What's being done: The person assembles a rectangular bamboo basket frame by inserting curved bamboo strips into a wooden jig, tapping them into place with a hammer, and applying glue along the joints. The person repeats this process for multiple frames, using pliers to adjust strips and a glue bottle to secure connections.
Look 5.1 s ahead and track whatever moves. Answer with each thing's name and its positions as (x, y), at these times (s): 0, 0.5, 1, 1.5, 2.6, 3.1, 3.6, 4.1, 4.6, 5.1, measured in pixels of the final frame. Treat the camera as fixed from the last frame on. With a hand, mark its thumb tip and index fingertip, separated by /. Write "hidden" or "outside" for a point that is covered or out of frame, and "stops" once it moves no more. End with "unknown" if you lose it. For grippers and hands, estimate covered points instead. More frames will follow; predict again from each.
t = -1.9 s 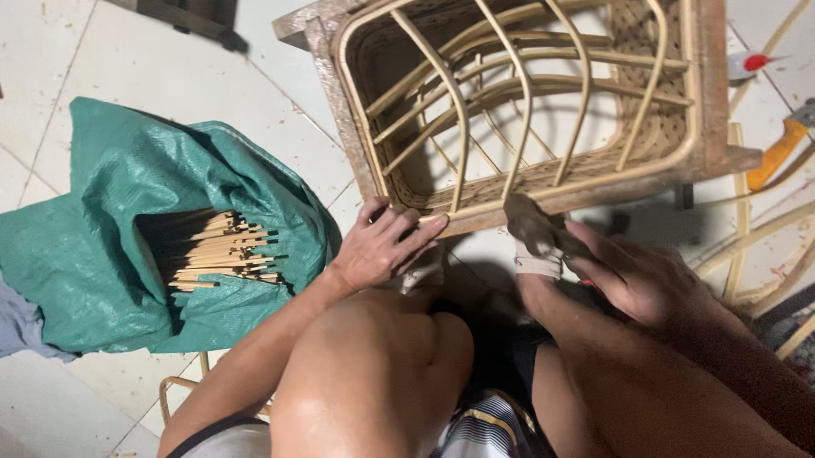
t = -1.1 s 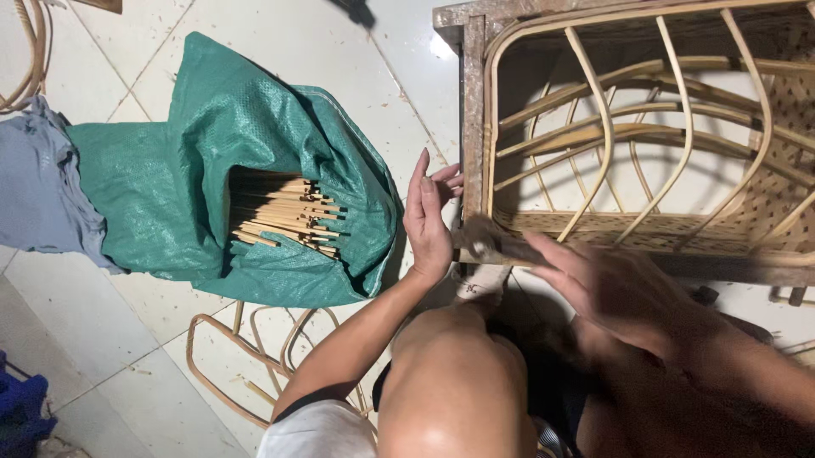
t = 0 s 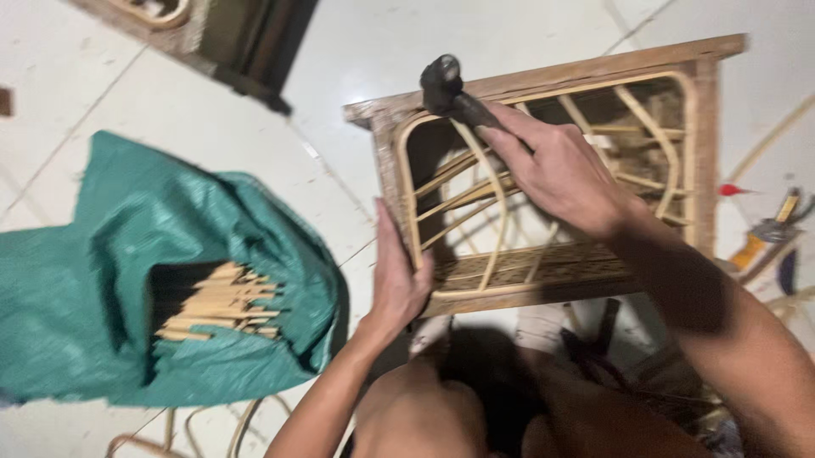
wooden jig holding a bamboo basket: (545, 181) (543, 191) (541, 189) (528, 191) (521, 151) (503, 97) (520, 134) (532, 138) (535, 145) (543, 144)
dark claw hammer: (474, 112) (670, 83) (674, 79) (757, 111) (776, 206) (764, 112) (681, 295) (708, 232) (704, 250) (727, 291)
left hand: (427, 248)/(378, 196) (493, 29)/(472, 54) (530, 30)/(496, 92) (543, 36)/(496, 92) (406, 257)/(430, 232) (463, 213)/(422, 171) (451, 163)/(433, 114) (444, 225)/(432, 189) (453, 219)/(435, 182) (452, 227)/(434, 191)
right hand: (503, 137)/(489, 105) (680, 122)/(666, 88) (696, 106)/(679, 76) (766, 132)/(754, 104) (748, 227)/(745, 219) (734, 135)/(736, 135) (660, 312)/(652, 301) (702, 256)/(704, 226) (715, 276)/(714, 251) (721, 320)/(721, 299)

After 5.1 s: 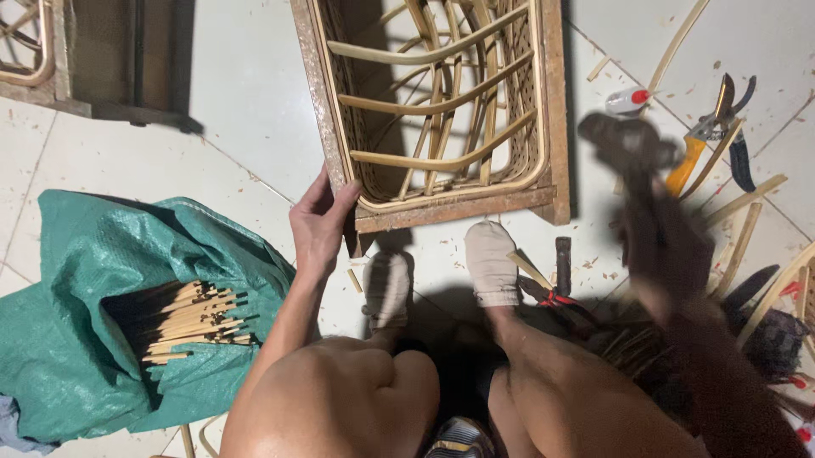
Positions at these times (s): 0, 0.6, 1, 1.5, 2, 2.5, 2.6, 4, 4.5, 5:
wooden jig holding a bamboo basket: (433, 83) (425, 77) (451, 70) (428, 47) (413, 51) (408, 77) (398, 90) (426, 72) (421, 68) (418, 61)
dark claw hammer: (637, 172) (534, 219) (421, 241) (320, 185) (651, 254) (650, 233) (638, 234) (660, 266) stops
red-handled pliers: (558, 302) (558, 302) (558, 302) (558, 302) (558, 302) (558, 302) (558, 302) (435, 212) (410, 206) (414, 200)
left hand: (355, 189)/(336, 160) (348, 196)/(326, 167) (311, 195)/(327, 171) (289, 204)/(308, 178) (392, 225)/(380, 196) (369, 239)/(352, 203) (330, 217)/(288, 177) (364, 227)/(326, 183) (371, 220)/(325, 183) (373, 221)/(331, 187)
right hand: (636, 204)/(636, 182) (554, 248)/(553, 215) (462, 268)/(440, 218) (376, 208)/(358, 166) (519, 367)/(509, 332) (638, 254)/(657, 240) (627, 249)/(647, 235) (460, 234)/(441, 205) (435, 225)/(450, 208) (435, 217)/(448, 203)

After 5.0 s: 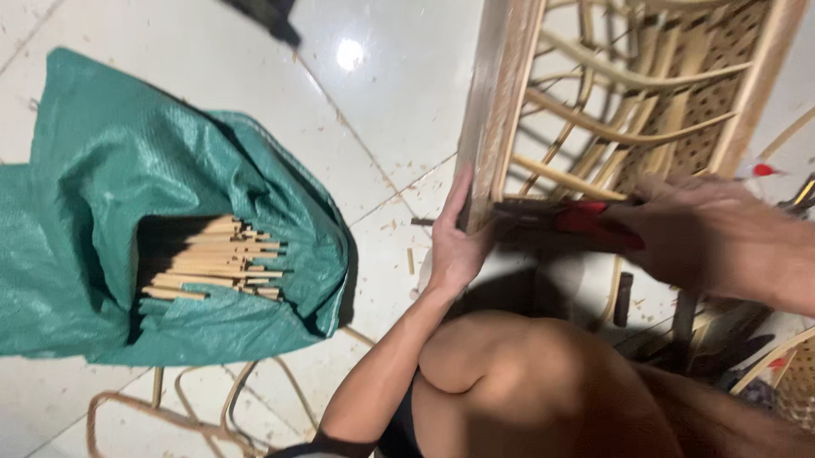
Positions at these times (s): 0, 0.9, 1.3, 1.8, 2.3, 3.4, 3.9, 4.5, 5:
wooden jig holding a bamboo basket: (630, 83) (641, 125) (639, 115) (640, 110) (637, 93) (588, 125) (598, 132) (580, 107) (661, 101)
red-handled pliers: (579, 219) outside outside outside outside outside (805, 29) outside outside
left hand: (506, 220)/(467, 168) outside outside outside outside outside outside outside (523, 281)/(554, 250)
right hand: (613, 247)/(605, 232) (682, 28)/(648, 34) (670, 34)/(634, 38) outside/(649, 32) outside/(668, 27) outside/(781, 50) (809, 60)/(776, 69) outside/(811, 125) outside

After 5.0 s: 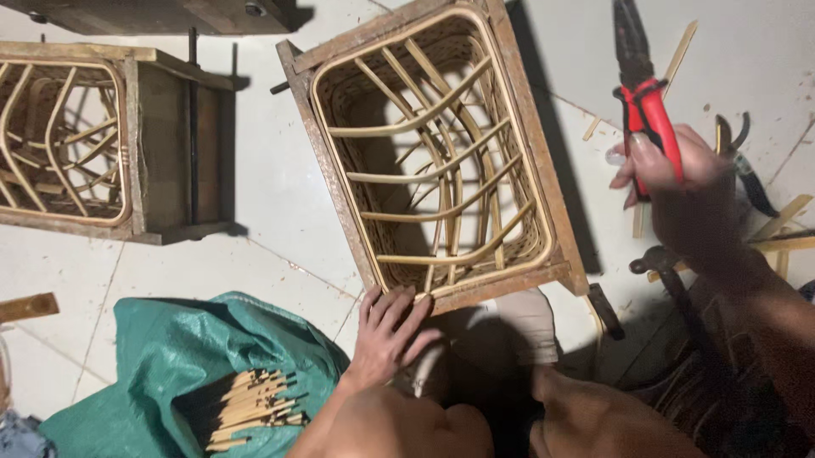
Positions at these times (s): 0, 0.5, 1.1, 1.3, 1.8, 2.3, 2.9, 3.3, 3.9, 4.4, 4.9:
wooden jig holding a bamboo basket: (433, 153) (419, 152) (431, 164) (426, 172) (435, 164) (435, 165) (448, 160) (431, 168) (408, 170) (433, 161) (434, 164)
red-handled pliers: (643, 102) (593, 278) (646, 259) (606, 260) (608, 249) (559, 297) (639, 280) (595, 247) stops
small glue bottle with red cap: (618, 155) (618, 155) (618, 155) (618, 155) (618, 155) (618, 155) (618, 155) (618, 155) (483, 56) (387, 42) (374, 46)
left hand: (430, 327)/(425, 296) (405, 314)/(433, 280) (415, 316)/(435, 283) (416, 315)/(435, 284) (418, 314)/(435, 287) (414, 312)/(436, 282) (417, 321)/(422, 290) (430, 321)/(414, 295) (369, 276)/(348, 262) (327, 93)/(281, 77) (330, 97)/(282, 80)
right hand: (645, 141)/(626, 156) (612, 312)/(602, 315) (649, 294)/(640, 271) (641, 287)/(651, 280) (645, 291)/(634, 276) (586, 326)/(600, 324) (629, 302)/(646, 303) (626, 165)/(672, 139) (482, 86)/(487, 39) (400, 63)/(394, 23) (391, 62)/(380, 30)

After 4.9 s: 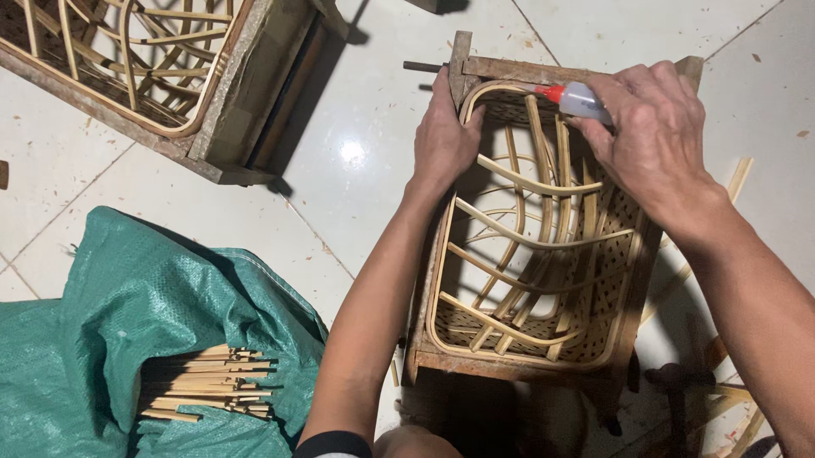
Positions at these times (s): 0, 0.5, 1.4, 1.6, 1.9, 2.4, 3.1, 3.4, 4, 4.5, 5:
wooden jig holding a bamboo basket: (537, 223) (540, 225) (534, 226) (531, 227) (532, 230) (534, 232) (531, 230) (526, 221) (524, 222) (527, 221) (518, 217)
small glue bottle with red cap: (579, 100) (577, 94) (640, 111) (637, 113) (694, 128) (753, 137) (737, 187) (686, 228) (682, 247) (656, 280) (634, 336)
left hand: (481, 112)/(439, 67) (482, 111)/(440, 66) (481, 112)/(447, 58) (480, 113)/(442, 60) (480, 115)/(437, 61) (489, 114)/(443, 58) (491, 115)/(440, 60) (504, 109)/(480, 89) (502, 110)/(480, 91) (505, 111)/(483, 94) (494, 107)/(475, 90)
right hand: (580, 122)/(592, 89) (578, 115)/(586, 83) (632, 131)/(648, 102) (632, 134)/(649, 101) (675, 146)/(705, 117) (727, 154)/(753, 127) (703, 206)/(730, 188) (681, 230)/(661, 243) (682, 246)/(657, 258) (653, 283)/(634, 294) (629, 330)/(616, 347)

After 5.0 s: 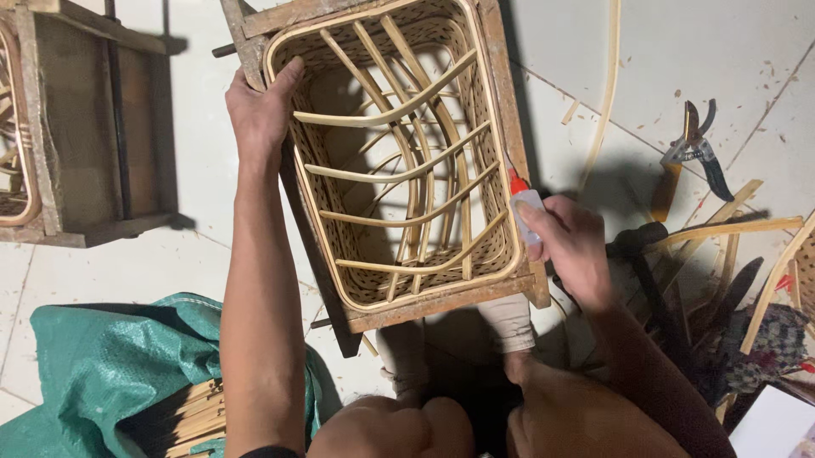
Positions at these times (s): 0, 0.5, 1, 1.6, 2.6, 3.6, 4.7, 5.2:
wooden jig holding a bamboo basket: (395, 155) (394, 153) (389, 151) (406, 144) (393, 160) (386, 157) (376, 158) (363, 156)
small glue bottle with red cap: (528, 212) (548, 274) (539, 264) (562, 293) (533, 252) (470, 262) (428, 274) (401, 284)
left hand: (295, 67)/(278, 60) (291, 57)/(270, 50) (288, 55)/(268, 51) (273, 124)/(259, 108) (348, 273)/(308, 244) (333, 274)/(300, 248) (321, 278)/(297, 255) (302, 281)/(295, 258)
right hand: (524, 209)/(528, 231) (545, 268)/(542, 273) (537, 265)/(536, 275) (556, 303)/(555, 289) (544, 265)/(537, 238) (486, 281)/(473, 249) (445, 294)/(433, 265) (411, 304)/(403, 281)

